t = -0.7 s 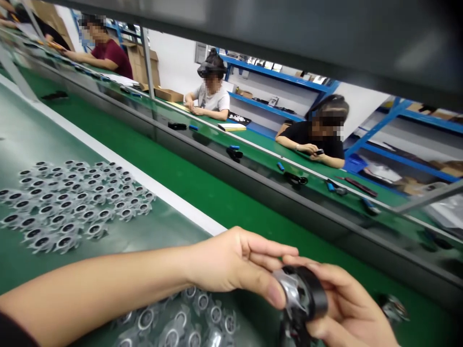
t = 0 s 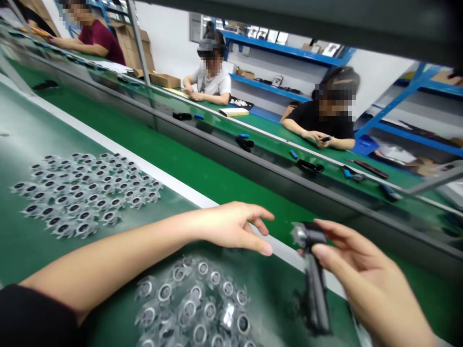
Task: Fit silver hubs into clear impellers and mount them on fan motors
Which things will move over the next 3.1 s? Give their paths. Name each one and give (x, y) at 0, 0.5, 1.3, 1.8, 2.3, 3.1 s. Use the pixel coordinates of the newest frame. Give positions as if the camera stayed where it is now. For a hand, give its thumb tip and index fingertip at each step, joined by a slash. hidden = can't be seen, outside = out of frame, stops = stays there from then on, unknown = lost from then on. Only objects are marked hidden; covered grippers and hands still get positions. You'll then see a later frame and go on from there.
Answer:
black handheld fan body: (313, 272) (289, 241) (262, 207) stops

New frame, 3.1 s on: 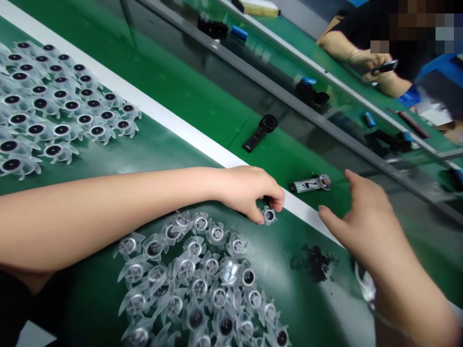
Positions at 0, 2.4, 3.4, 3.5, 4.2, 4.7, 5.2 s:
black handheld fan body: (311, 183) (385, 251) (386, 273) (381, 271) (429, 284) hidden (343, 188)
clear impeller with silver hub: (269, 215) (352, 229) (352, 244) (352, 244) hidden (432, 289) hidden
left hand: (258, 217)/(275, 213) (390, 308)/(393, 182) (381, 341)/(360, 202) unknown
right hand: (316, 201)/(333, 177) (358, 279)/(424, 253) (360, 290)/(415, 272) (358, 289)/(412, 268) (401, 278)/outside unknown

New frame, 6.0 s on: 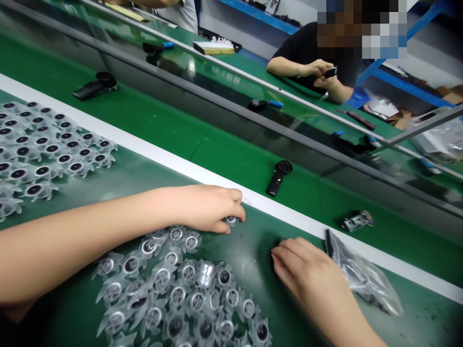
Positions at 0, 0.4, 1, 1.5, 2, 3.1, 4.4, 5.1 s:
black handheld fan body: (357, 221) (357, 221) (357, 221) (357, 221) (317, 195) (322, 261) (294, 251) (294, 250)
clear impeller with silver hub: (232, 219) (260, 194) (285, 230) (276, 215) (289, 208) (307, 243) (278, 238) (280, 235)
left hand: (226, 232)/(240, 222) (263, 214)/(270, 191) (287, 271)/(297, 218) (294, 251)/(285, 205) (303, 246)/(294, 193) (305, 286)/(321, 227) (286, 278)/(280, 225) (287, 291)/(288, 225)
right hand: (276, 254)/(273, 258) (282, 234)/(280, 243) (298, 233)/(293, 237) (297, 248)/(288, 218) (319, 196)/(322, 185) (318, 275)/(342, 223) (302, 269)/(300, 235) (296, 260)/(304, 236)

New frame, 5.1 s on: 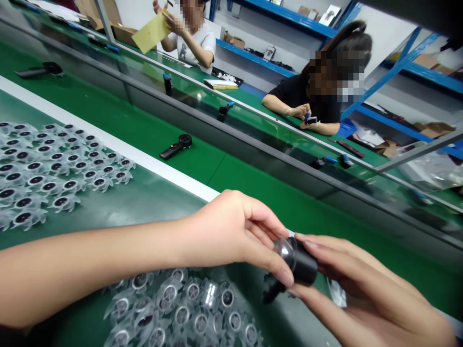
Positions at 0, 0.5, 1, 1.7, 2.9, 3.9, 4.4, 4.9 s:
black handheld fan body: (295, 267) (306, 252) (222, 177) stops
clear impeller with silver hub: (283, 251) (306, 224) hidden hidden hidden hidden hidden hidden
clear impeller with silver hub: hidden (195, 260) (204, 249) (234, 244) (232, 237) (232, 239) (232, 242) (149, 182)
left hand: (290, 300)/(289, 243) (272, 246)/(273, 223) (203, 248)/(211, 243) (234, 243)/(238, 251) (235, 247)/(241, 240) (234, 248)/(245, 241) (239, 236)/(245, 236) (169, 199)/(178, 182)
right hand: (297, 278)/(303, 254) (313, 226)/(319, 211) (300, 219)/(304, 217) (276, 278)/(271, 279) (246, 242)/(246, 244) (256, 240)/(254, 241) (260, 251)/(260, 250) unknown

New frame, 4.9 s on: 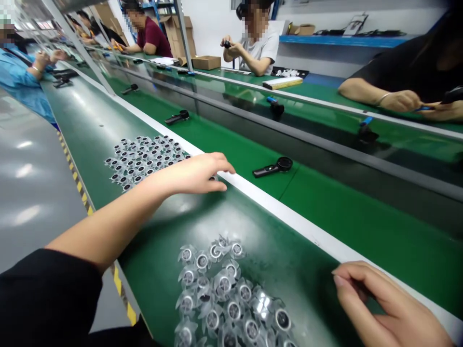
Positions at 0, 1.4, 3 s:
black handheld fan body: hidden outside (420, 280)
clear impeller with silver hub: (236, 249) (357, 295) (374, 247)
left hand: (228, 196)/(236, 181) (375, 330)/(382, 306) (382, 262)/(400, 245)

